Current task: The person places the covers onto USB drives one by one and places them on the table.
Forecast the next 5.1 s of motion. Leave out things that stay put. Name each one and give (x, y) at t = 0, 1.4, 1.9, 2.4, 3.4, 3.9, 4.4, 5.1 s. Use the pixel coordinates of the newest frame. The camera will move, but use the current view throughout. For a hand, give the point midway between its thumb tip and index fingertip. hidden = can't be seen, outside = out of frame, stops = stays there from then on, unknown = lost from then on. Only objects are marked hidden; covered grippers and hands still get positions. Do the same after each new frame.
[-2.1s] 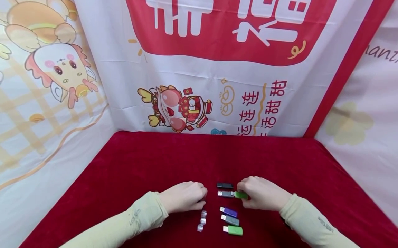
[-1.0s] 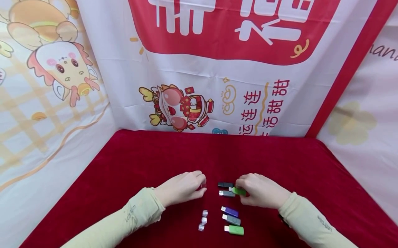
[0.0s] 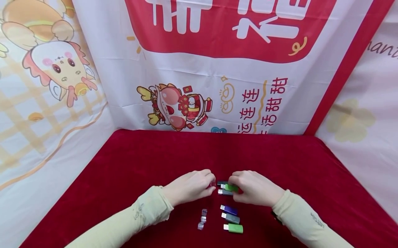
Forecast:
clear plastic USB cap: (213, 184) (217, 187) (216, 187) (217, 187) (218, 186) (218, 183) (218, 185) (222, 194)
left hand: (210, 186) (213, 190) (212, 188) (213, 188) (213, 188) (214, 186) (213, 188) (205, 192)

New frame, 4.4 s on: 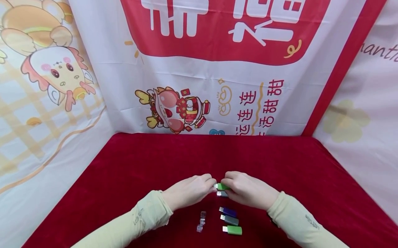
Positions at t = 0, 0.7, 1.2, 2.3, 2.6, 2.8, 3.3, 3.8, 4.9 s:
green USB drive: (223, 187) (227, 195) (226, 199) stops
clear plastic USB cap: (216, 186) (220, 195) (220, 198) stops
left hand: (211, 189) (203, 194) (202, 195) (199, 197) (199, 197) (199, 197) (197, 198) (195, 199) (194, 201)
right hand: (221, 193) (227, 199) (226, 202) (225, 204) (226, 203) (226, 204) (228, 209) (227, 212) (231, 209)

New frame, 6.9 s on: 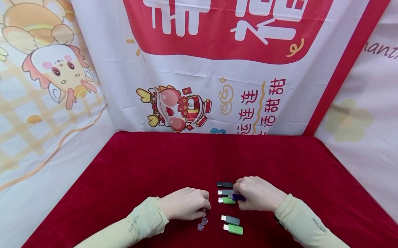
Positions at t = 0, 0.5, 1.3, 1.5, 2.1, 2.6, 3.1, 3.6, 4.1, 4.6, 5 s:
purple USB drive: (238, 197) (237, 196) (236, 196) (236, 195) (236, 193) (233, 192) (229, 192) (228, 193) (228, 193) stops
clear plastic USB cap: (205, 210) (204, 209) hidden hidden (212, 187) (218, 188) (220, 190) (220, 191) (220, 191) stops
left hand: (203, 212) (201, 211) (202, 202) (205, 197) (209, 188) (215, 189) (216, 190) (217, 191) (215, 192) stops
right hand: (236, 199) (235, 200) (235, 198) (234, 197) (233, 195) (231, 194) (228, 194) (227, 195) (227, 195) (226, 194) (223, 195)

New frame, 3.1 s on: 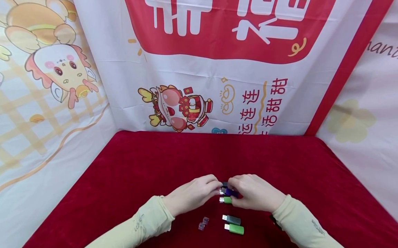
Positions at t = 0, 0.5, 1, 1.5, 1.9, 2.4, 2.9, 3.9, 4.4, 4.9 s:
purple USB drive: (231, 192) (229, 193) (229, 192) (227, 192) (226, 192) (224, 191) (224, 192) (228, 206) stops
clear plastic USB cap: (221, 190) (222, 191) (222, 191) (220, 190) (218, 191) (217, 191) (218, 191) (222, 205) stops
left hand: (218, 190) (218, 191) (217, 192) (215, 191) (214, 193) (214, 193) (214, 193) (204, 196) (203, 199) (202, 203)
right hand: (229, 194) (228, 194) (228, 195) (227, 193) (224, 195) (222, 195) (222, 195) (228, 208) (229, 212) (231, 218)

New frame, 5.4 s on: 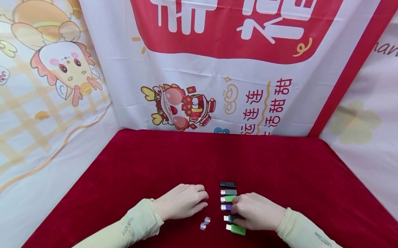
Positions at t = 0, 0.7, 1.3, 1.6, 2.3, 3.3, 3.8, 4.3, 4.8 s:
gray USB drive: (231, 219) (231, 219) (233, 213) (235, 211) (237, 209) (238, 207) stops
clear plastic USB cap: (207, 220) (207, 220) (207, 220) (207, 220) (208, 218) (205, 212) (205, 211) stops
right hand: (232, 219) (234, 219) (234, 216) (235, 214) (236, 213) (237, 211) stops

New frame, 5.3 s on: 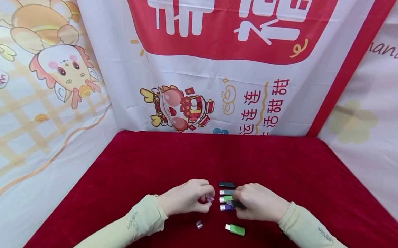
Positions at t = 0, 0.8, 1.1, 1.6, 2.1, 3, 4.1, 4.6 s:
gray USB drive: (236, 204) (233, 201) (232, 200) (231, 200) (230, 199) (228, 198) stops
clear plastic USB cap: (210, 199) (219, 199) stops
left hand: (208, 202) (217, 201) (217, 200) (217, 200) (217, 201) stops
right hand: (234, 207) (232, 204) (231, 203) (230, 203) (229, 203) (227, 200) (227, 203) (224, 204)

